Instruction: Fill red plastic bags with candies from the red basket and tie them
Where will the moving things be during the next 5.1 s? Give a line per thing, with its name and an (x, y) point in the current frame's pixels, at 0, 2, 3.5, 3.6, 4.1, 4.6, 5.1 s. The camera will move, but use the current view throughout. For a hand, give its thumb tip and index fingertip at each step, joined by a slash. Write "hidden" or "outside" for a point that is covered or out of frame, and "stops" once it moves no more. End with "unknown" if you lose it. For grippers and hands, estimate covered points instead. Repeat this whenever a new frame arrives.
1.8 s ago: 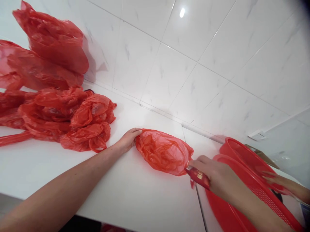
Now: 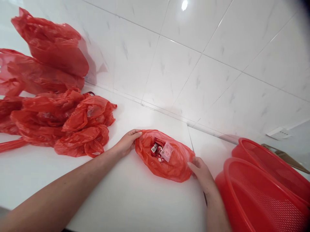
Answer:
red plastic bag with candies: (165, 157) (160, 158) (158, 179) (158, 181) (157, 176) (157, 178) (158, 179)
left hand: (143, 133)/(143, 133) (151, 143)/(149, 147) (157, 161)/(163, 139) (159, 165)/(166, 144) (157, 152)/(158, 154) (157, 155)/(157, 157) (159, 161)/(157, 161)
right hand: (188, 162)/(189, 162) (182, 150)/(178, 147) (163, 152)/(161, 158) (164, 151)/(161, 157) (184, 153)/(162, 150) (161, 160)/(164, 152) (167, 156)/(162, 154)

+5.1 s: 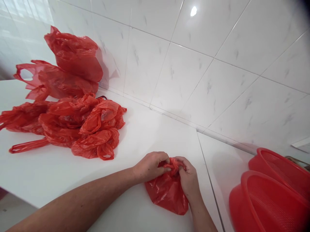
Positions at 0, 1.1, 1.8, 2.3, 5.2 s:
red plastic bag with candies: (168, 188) (170, 157) (160, 159) (162, 158) hidden
red bag stuffed with plastic bags: (77, 57) (77, 57) (77, 57) (77, 57) (113, 65)
left hand: (168, 168)/(167, 168) (147, 135)/(148, 138) (161, 180)/(170, 146) (160, 164)/(159, 156) (90, 53)/(90, 55)
right hand: (177, 164)/(172, 160) (194, 159)/(189, 157) (165, 169)/(165, 154) (166, 166)/(170, 154) (174, 158)/(174, 156)

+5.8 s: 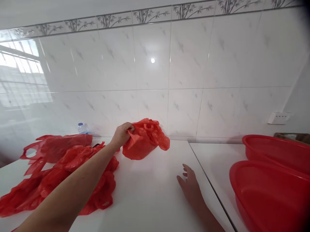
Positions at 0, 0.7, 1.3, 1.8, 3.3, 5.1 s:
red bag stuffed with plastic bags: (142, 139) (146, 136) (146, 136) (148, 135) (142, 138) (142, 138)
empty red plastic bag: hidden hidden (159, 146) (173, 145) (181, 157) (167, 173)
left hand: (131, 132)/(134, 133) (148, 147)/(150, 132) (149, 142)/(151, 130) (148, 142)/(148, 132) (156, 176)/(157, 162) (159, 168)/(159, 168)
right hand: (180, 176)/(182, 166) (163, 165)/(161, 152) (163, 162)/(159, 160) (183, 154)/(183, 155) (186, 170)/(187, 164) (190, 163)/(188, 162)

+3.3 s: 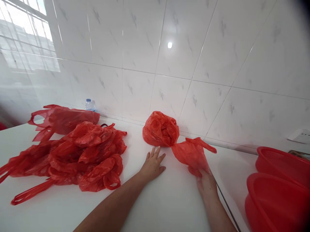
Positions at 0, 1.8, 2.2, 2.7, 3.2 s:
empty red plastic bag: (192, 155) (177, 167) (174, 166) (174, 165) (178, 153)
left hand: (163, 168)/(166, 154) (171, 161)/(170, 161) (171, 159)/(168, 158) (176, 163)/(173, 165) (150, 150)/(149, 146)
right hand: (196, 168)/(198, 163) (202, 162)/(199, 161) (196, 162)/(196, 170) (176, 168)/(177, 172) (207, 166)/(208, 165)

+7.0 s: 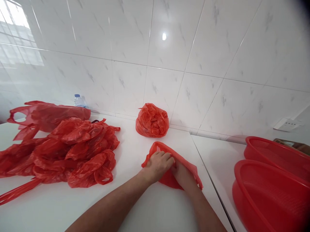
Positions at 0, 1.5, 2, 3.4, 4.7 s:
left hand: (166, 162)/(170, 164) (164, 166)/(167, 165) (165, 157)/(168, 159) (168, 163)/(176, 159) (168, 165)/(177, 160)

